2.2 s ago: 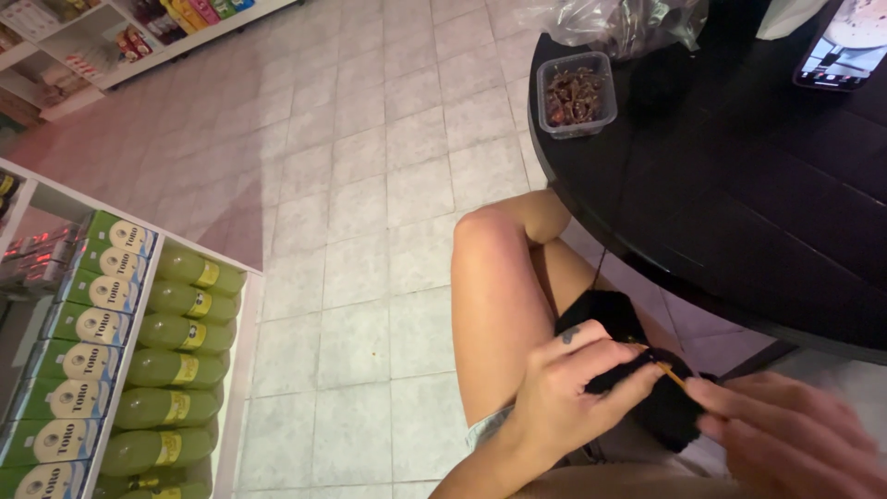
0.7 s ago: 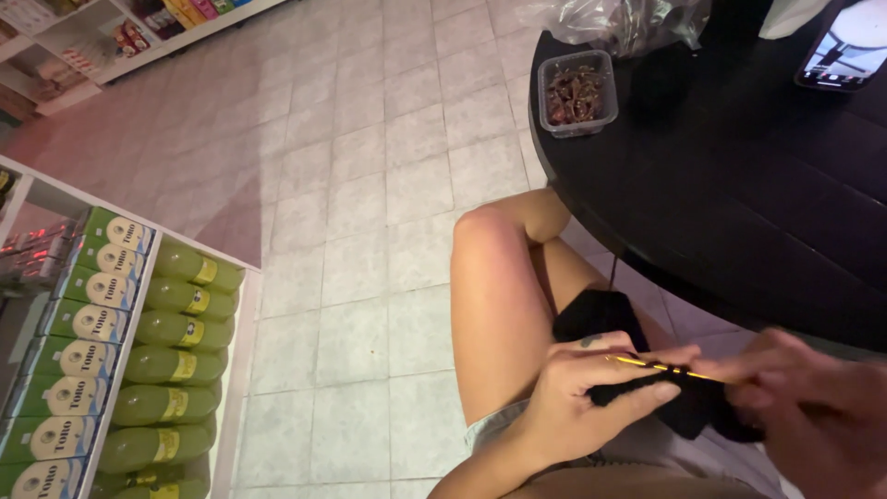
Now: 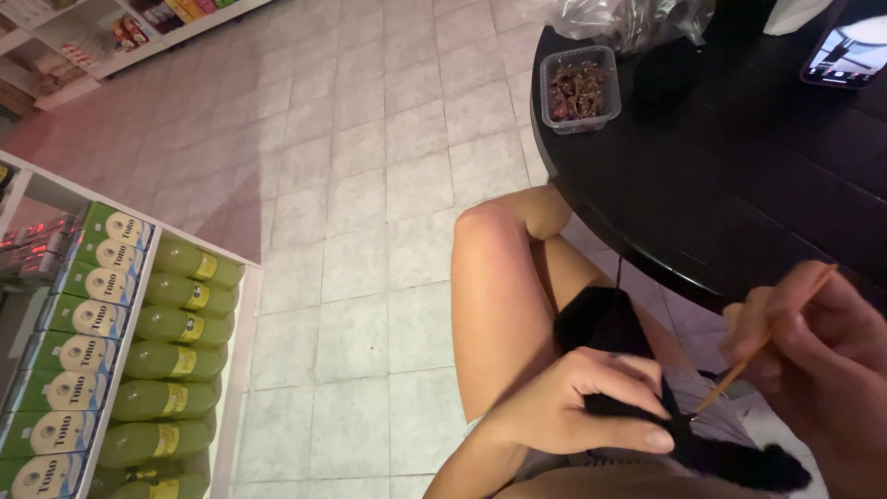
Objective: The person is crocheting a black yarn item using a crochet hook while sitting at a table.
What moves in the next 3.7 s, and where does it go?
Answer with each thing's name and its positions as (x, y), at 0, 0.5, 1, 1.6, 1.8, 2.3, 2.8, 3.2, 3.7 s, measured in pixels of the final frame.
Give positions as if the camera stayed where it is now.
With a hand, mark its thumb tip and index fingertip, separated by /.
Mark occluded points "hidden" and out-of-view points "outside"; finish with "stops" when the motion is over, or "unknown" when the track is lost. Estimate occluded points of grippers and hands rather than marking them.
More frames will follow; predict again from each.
gold crochet hook: (755, 351) (750, 364) (684, 380) (747, 380) (749, 367) (670, 366) (749, 376) (763, 381) (730, 343)
black crocheted piece: (649, 395) (661, 380) (643, 367) (661, 374) (665, 379) (638, 353) (649, 376) (643, 397) (665, 383)
left hand: (668, 446)/(675, 437) (675, 383)/(671, 373) (669, 364)/(657, 353) (656, 373)/(662, 365) (662, 375)/(677, 358) (665, 350)/(655, 345) (678, 413)/(672, 413) (660, 463)/(670, 455) (681, 400)/(658, 401)
right hand: (778, 318)/(781, 329) (783, 341)/(744, 367) (718, 440)/(713, 418) (808, 384)/(803, 392) (794, 344)/(783, 360) (705, 436)/(697, 408) (799, 360)/(792, 358) (803, 361)/(798, 358) (753, 330)/(765, 336)

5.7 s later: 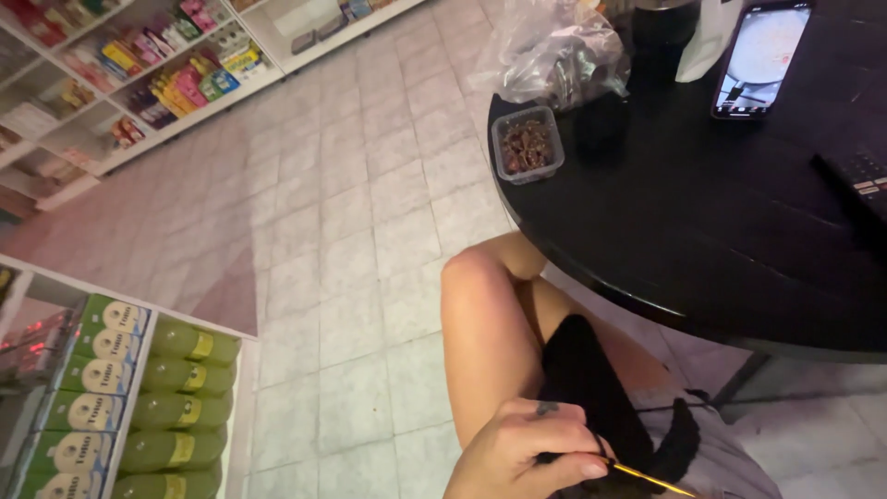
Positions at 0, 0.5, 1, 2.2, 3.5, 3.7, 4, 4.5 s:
gold crochet hook: (658, 482) (537, 485) (639, 407) (662, 326) (690, 370) (696, 345) (666, 375) (660, 389)
black crocheted piece: (603, 409) (569, 410) (595, 396) (610, 399) (616, 406) (623, 402) (612, 395) (606, 406)
left hand: (608, 463)/(610, 457) (483, 451)/(511, 452) (553, 395)/(549, 417) (582, 378)/(584, 368) (584, 383)/(600, 380) (591, 390)/(606, 377) (586, 375)/(586, 355) (610, 410)/(625, 389)

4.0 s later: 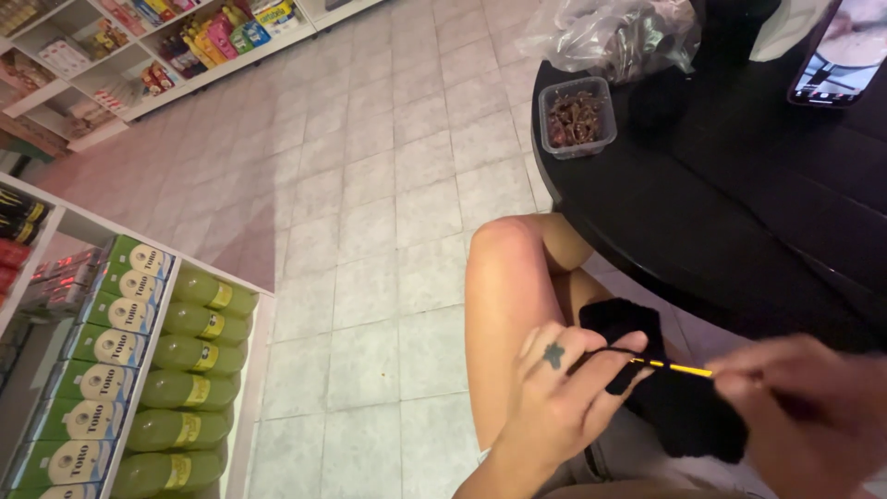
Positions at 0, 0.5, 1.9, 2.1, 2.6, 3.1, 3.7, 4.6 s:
gold crochet hook: (721, 374) (709, 388) (735, 393) (700, 398) (718, 390) (738, 376) (716, 389) (757, 341)
black crocheted piece: (668, 388) (659, 399) (661, 394) (646, 387) (663, 396) (662, 399) (657, 397) (665, 405)
left hand: (641, 364)/(640, 344) (664, 404)/(682, 384) (654, 386)/(647, 369) (653, 383)/(639, 364) (657, 397)/(669, 387) (650, 381)/(643, 389) (673, 410)/(682, 389) (656, 417)/(653, 394)
right hand: (728, 358)/(716, 376) (709, 388)/(720, 399) (753, 377)/(761, 397) (734, 454)/(734, 427) (731, 393)/(759, 424) (747, 371)/(773, 369) (744, 400)/(746, 403) (752, 329)/(770, 334)

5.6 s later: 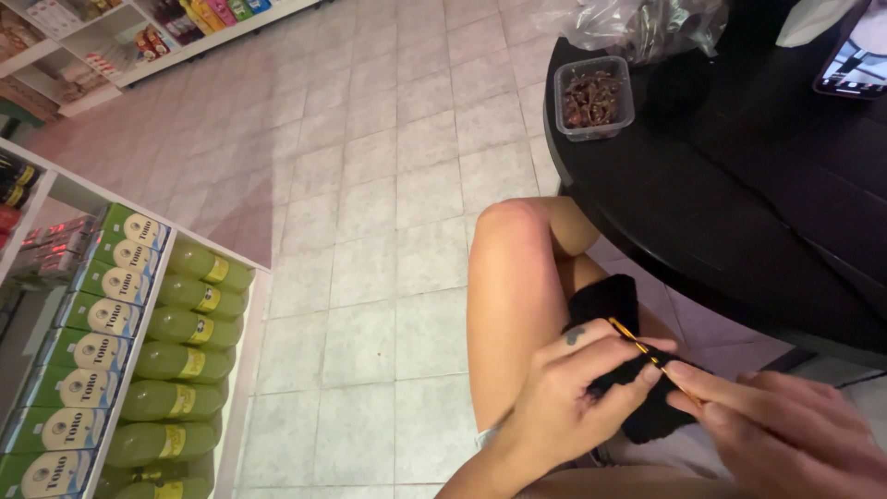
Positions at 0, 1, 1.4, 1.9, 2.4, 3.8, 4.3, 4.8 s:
gold crochet hook: (672, 377) (702, 397) (718, 392) (772, 380) (753, 379) (759, 373) (677, 377) (752, 384)
black crocheted piece: (638, 367) (648, 371) (655, 390) (651, 406) (666, 400) (668, 395) (652, 370) (665, 399)
left hand: (654, 364)/(664, 355) (647, 351)/(640, 344) (679, 403)/(688, 390) (674, 446)/(673, 433) (681, 403)/(674, 385) (674, 390)/(684, 376) (672, 355)/(650, 369) (690, 419)/(658, 425)
right hand: (698, 391)/(706, 429) (733, 459)/(716, 399) (800, 431)/(764, 385) (804, 363)/(800, 348) (789, 364)/(756, 370) (780, 373)/(793, 366) (708, 401)/(707, 418) (759, 369)/(728, 383)

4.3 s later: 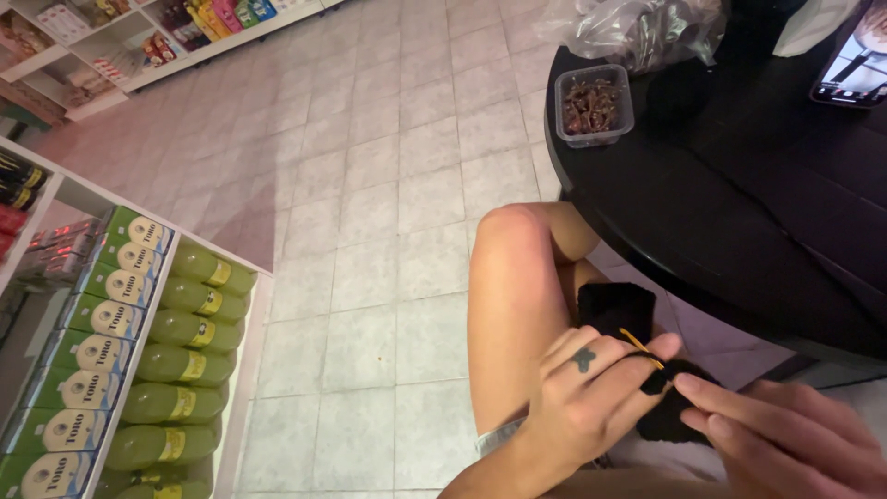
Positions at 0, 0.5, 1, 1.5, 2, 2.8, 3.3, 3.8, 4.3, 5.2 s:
gold crochet hook: (679, 380) (754, 386) (782, 358) (759, 364) (727, 407) (760, 367) (714, 393) (742, 373) (776, 351) (726, 420)
black crocheted piece: (654, 371) (667, 401) (657, 408) (667, 382) (664, 375) (676, 375) (670, 369) (660, 382) (655, 395) (664, 373)
left hand: (674, 356)/(652, 370) (692, 420)/(660, 426) (681, 433)/(679, 438) (680, 388)/(654, 402) (673, 376)/(675, 364) (666, 377)/(659, 384) (663, 359)/(661, 335) (676, 402)/(672, 406) (662, 418)/(687, 411) (667, 380)/(653, 381)
right hand: (710, 404)/(709, 420) (760, 371)/(730, 386) (794, 351)/(790, 348) (774, 348)/(784, 356) (745, 445)/(761, 424) (797, 349)/(754, 364) (734, 449)/(738, 426) (784, 365)/(792, 366) (792, 335)/(796, 341) (788, 462)/(763, 432)

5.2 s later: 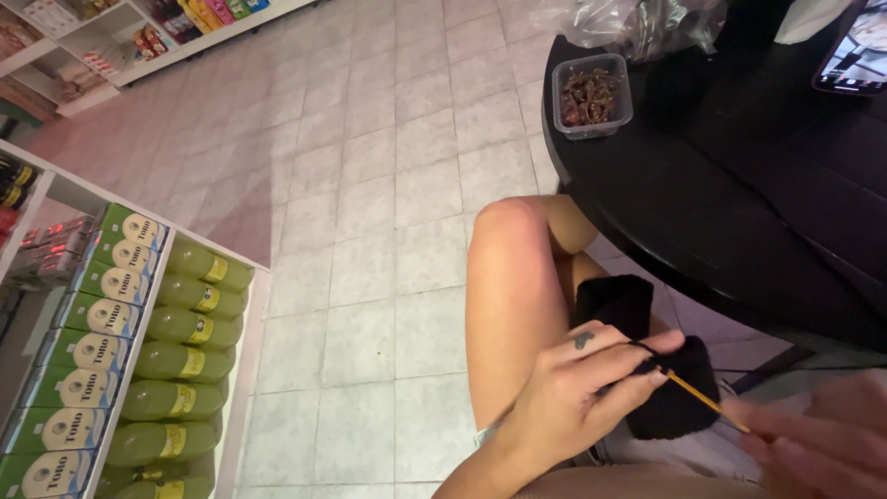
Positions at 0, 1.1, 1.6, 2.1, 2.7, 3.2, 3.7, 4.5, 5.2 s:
gold crochet hook: (721, 410) (734, 373) (696, 386) (762, 368) (753, 366) (740, 398) (674, 377) (750, 368) (729, 397)
black crocheted piece: (657, 366) (664, 368) (651, 366) (650, 393) (645, 378) (638, 366) (638, 360) (638, 372) (641, 361)
left hand: (660, 373)/(646, 374) (666, 368)/(651, 373) (671, 381)/(670, 375) (664, 411)/(695, 401) (662, 389)/(662, 390) (657, 374)/(640, 390) (653, 362)/(635, 371) (649, 384)/(647, 386) (647, 361)/(641, 366)
right hand: (782, 451)/(757, 421) (775, 382)/(788, 377) (726, 420)/(716, 404) (806, 354)/(792, 359) (779, 351)/(769, 357) (782, 417)/(779, 410) (685, 405)/(704, 410) (799, 355)/(782, 357) (789, 414)/(770, 410)

